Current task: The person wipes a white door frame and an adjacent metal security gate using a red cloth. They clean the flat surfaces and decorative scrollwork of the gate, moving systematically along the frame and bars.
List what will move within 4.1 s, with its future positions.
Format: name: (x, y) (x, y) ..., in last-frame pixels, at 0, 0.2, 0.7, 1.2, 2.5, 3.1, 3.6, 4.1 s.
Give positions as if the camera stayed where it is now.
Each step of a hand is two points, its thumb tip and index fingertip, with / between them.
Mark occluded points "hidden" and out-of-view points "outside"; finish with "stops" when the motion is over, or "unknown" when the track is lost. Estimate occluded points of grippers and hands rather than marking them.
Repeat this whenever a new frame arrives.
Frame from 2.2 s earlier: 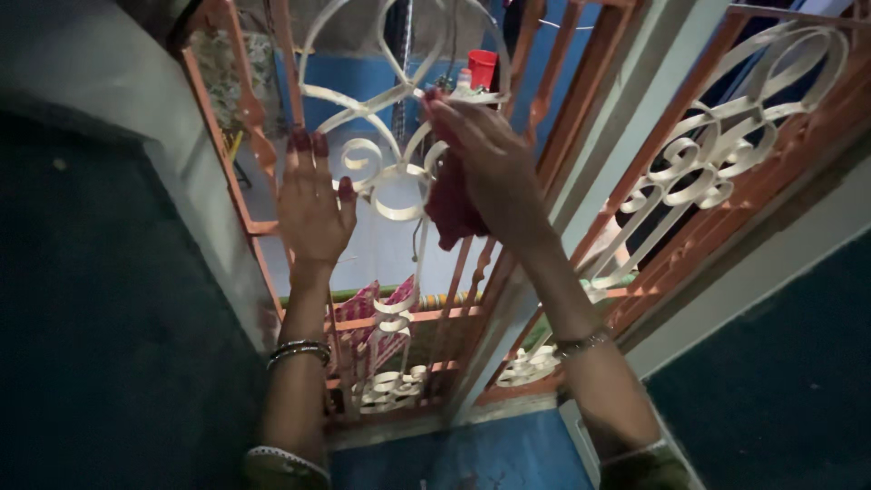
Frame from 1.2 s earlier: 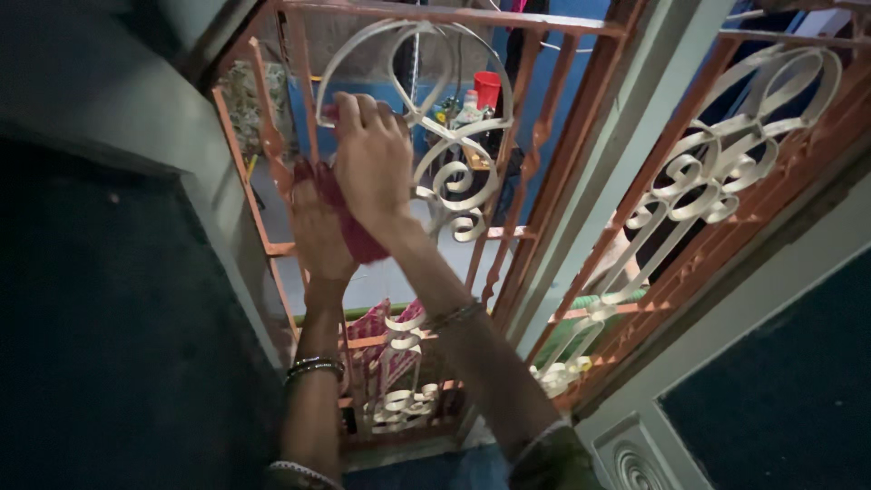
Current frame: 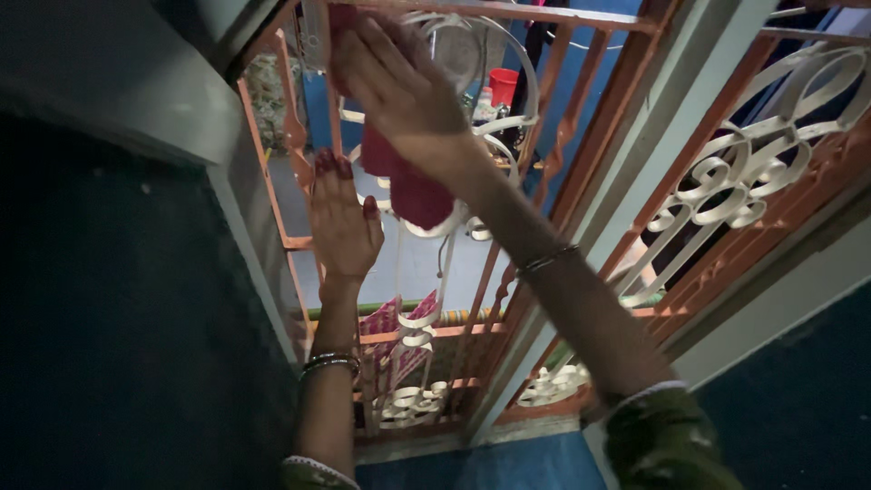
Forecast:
red cloth: (406, 180) (409, 184) (395, 168) (355, 177) (407, 146) (401, 169) (369, 228) (375, 239)
right hand: (370, 87)/(352, 49) (363, 80)/(349, 34) (341, 110)/(327, 59) (354, 81)/(338, 33) (397, 36)/(392, 3) (384, 44)/(378, 11) (367, 162)/(358, 124) (354, 140)/(349, 117)

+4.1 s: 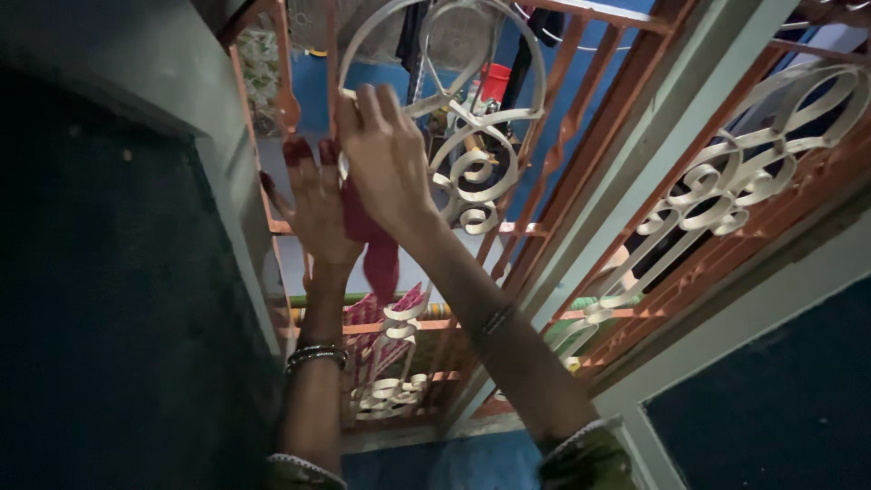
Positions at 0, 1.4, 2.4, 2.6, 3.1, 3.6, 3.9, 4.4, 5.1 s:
red cloth: (370, 234) (369, 196) (374, 185) (380, 193) (359, 193) (383, 196) (397, 208) (367, 186) (463, 338)
left hand: (360, 181)/(322, 145) (369, 190)/(331, 152) (366, 179)/(341, 144) (362, 178)/(350, 150) (348, 207)/(341, 185) (361, 192)/(365, 165) (367, 189)/(369, 162) (335, 184)/(330, 155) (423, 305)/(423, 275)
right hand: (354, 132)/(351, 108) (378, 128)/(374, 92) (345, 87)/(349, 82) (348, 80)/(355, 75) (335, 86)/(340, 82) (364, 63)/(364, 61) (355, 48)/(362, 43) (330, 37)/(349, 60) (325, 38)/(331, 26)

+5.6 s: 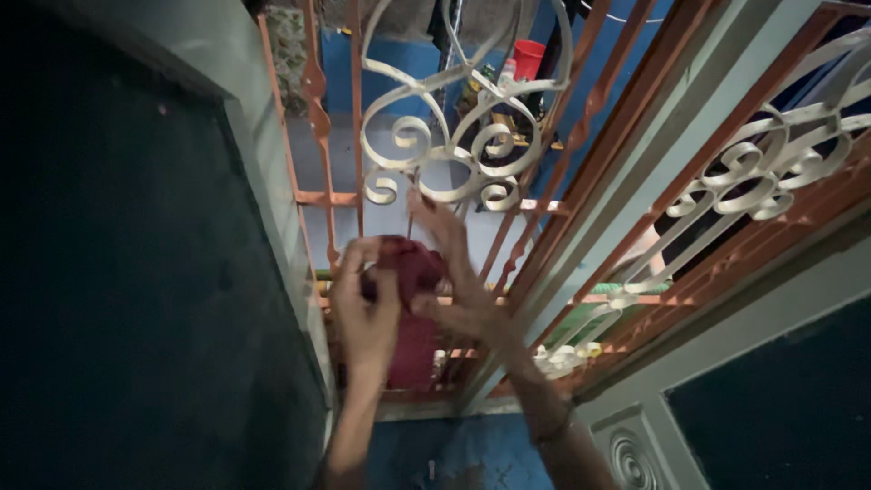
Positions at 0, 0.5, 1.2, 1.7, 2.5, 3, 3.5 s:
red cloth: (411, 299) (476, 165) (417, 219) (476, 180) (497, 243) (492, 244) (485, 300)
left hand: (389, 261)/(391, 249) (397, 127)/(358, 76) (397, 128)/(381, 80) (394, 130)/(381, 83) (396, 131)/(382, 85) (388, 154)/(375, 103) (388, 159)/(375, 112)
right hand: (408, 282)/(437, 196) (479, 175)/(497, 150) (443, 197)/(462, 179) (473, 205)/(467, 179) (503, 235)/(507, 206) (496, 239)/(502, 201) (500, 282)/(520, 253)

